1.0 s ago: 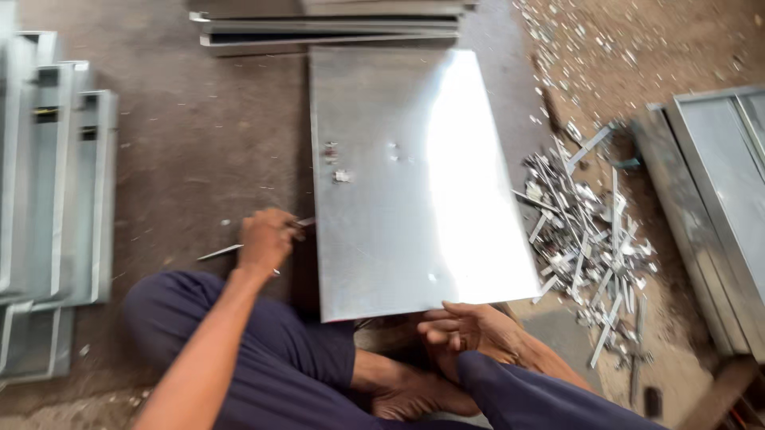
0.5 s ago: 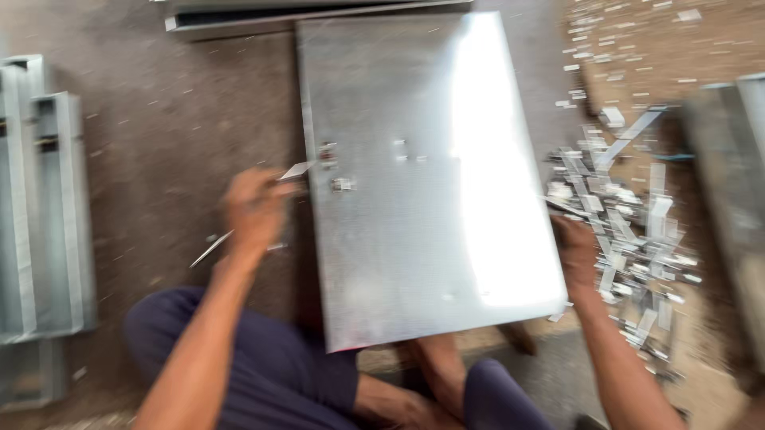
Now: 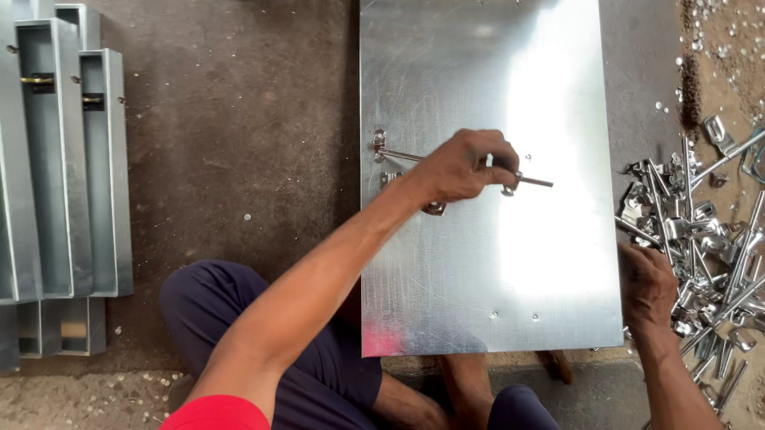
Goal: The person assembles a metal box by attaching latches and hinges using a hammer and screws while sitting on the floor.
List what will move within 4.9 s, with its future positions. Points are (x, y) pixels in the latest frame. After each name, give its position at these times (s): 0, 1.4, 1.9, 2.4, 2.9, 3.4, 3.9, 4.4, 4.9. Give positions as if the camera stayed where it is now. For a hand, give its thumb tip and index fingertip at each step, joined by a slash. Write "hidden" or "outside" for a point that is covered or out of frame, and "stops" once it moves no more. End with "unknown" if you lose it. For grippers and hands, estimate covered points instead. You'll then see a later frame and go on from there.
galvanized sheet metal lid: (488, 161) (500, 153) (500, 153) (500, 153) (500, 153) (509, 165) (665, 192) (701, 174) (437, 159)
steel sliding latch bolt: (464, 170) (450, 122) (437, 121) (444, 121) (439, 125) (444, 148) (757, 296) (559, 300) (465, 302)
left hand: (519, 187)/(516, 182) (481, 147)/(476, 137) (474, 143)/(478, 129) (480, 140)/(480, 133) (480, 142)/(481, 133) (412, 193)/(397, 154) (584, 381)/(601, 169) (610, 348)/(718, 374) (431, 289)/(440, 280)
right hand: (623, 261)/(623, 253) (494, 128)/(492, 132) (495, 126)/(492, 123) (503, 144)/(511, 127) (494, 141)/(517, 120) (500, 152)/(494, 134) (730, 210)/(734, 162) (502, 279)/(491, 260) (517, 233)/(499, 227)

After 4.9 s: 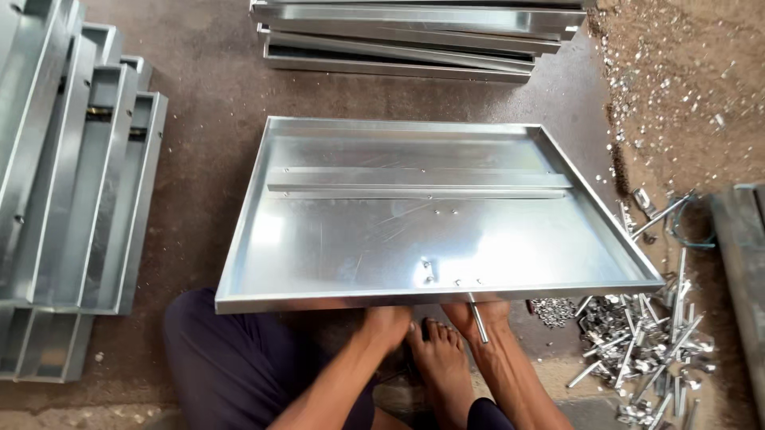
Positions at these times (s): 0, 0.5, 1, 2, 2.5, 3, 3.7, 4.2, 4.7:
galvanized sheet metal lid: (421, 209) (421, 164) (428, 148) (414, 172) (426, 167) (432, 160) (439, 173) (464, 164) (469, 160)
wooden-handled hammer: hidden hidden hidden (534, 321) (492, 233) (611, 299) (556, 233) (586, 234) (559, 231)
dark iron block: (426, 318) (449, 271) (445, 246) hidden hidden hidden hidden hidden hidden
left hand: (417, 324)/(425, 315) (414, 195)/(424, 187) (417, 176)/(428, 171) (395, 224)/(408, 220) (394, 216)/(409, 212) (395, 217)/(411, 213) (408, 222)/(427, 219) (428, 231)/(448, 227) (452, 299)/(475, 240)
right hand: (486, 268)/(472, 263) (433, 289)/(466, 246) (443, 224)/(483, 203) (478, 324)/(487, 323) (503, 274)/(503, 306) (539, 288)/(530, 296) (540, 293)/(554, 288) (559, 287)/(580, 282) (561, 283)/(560, 288)

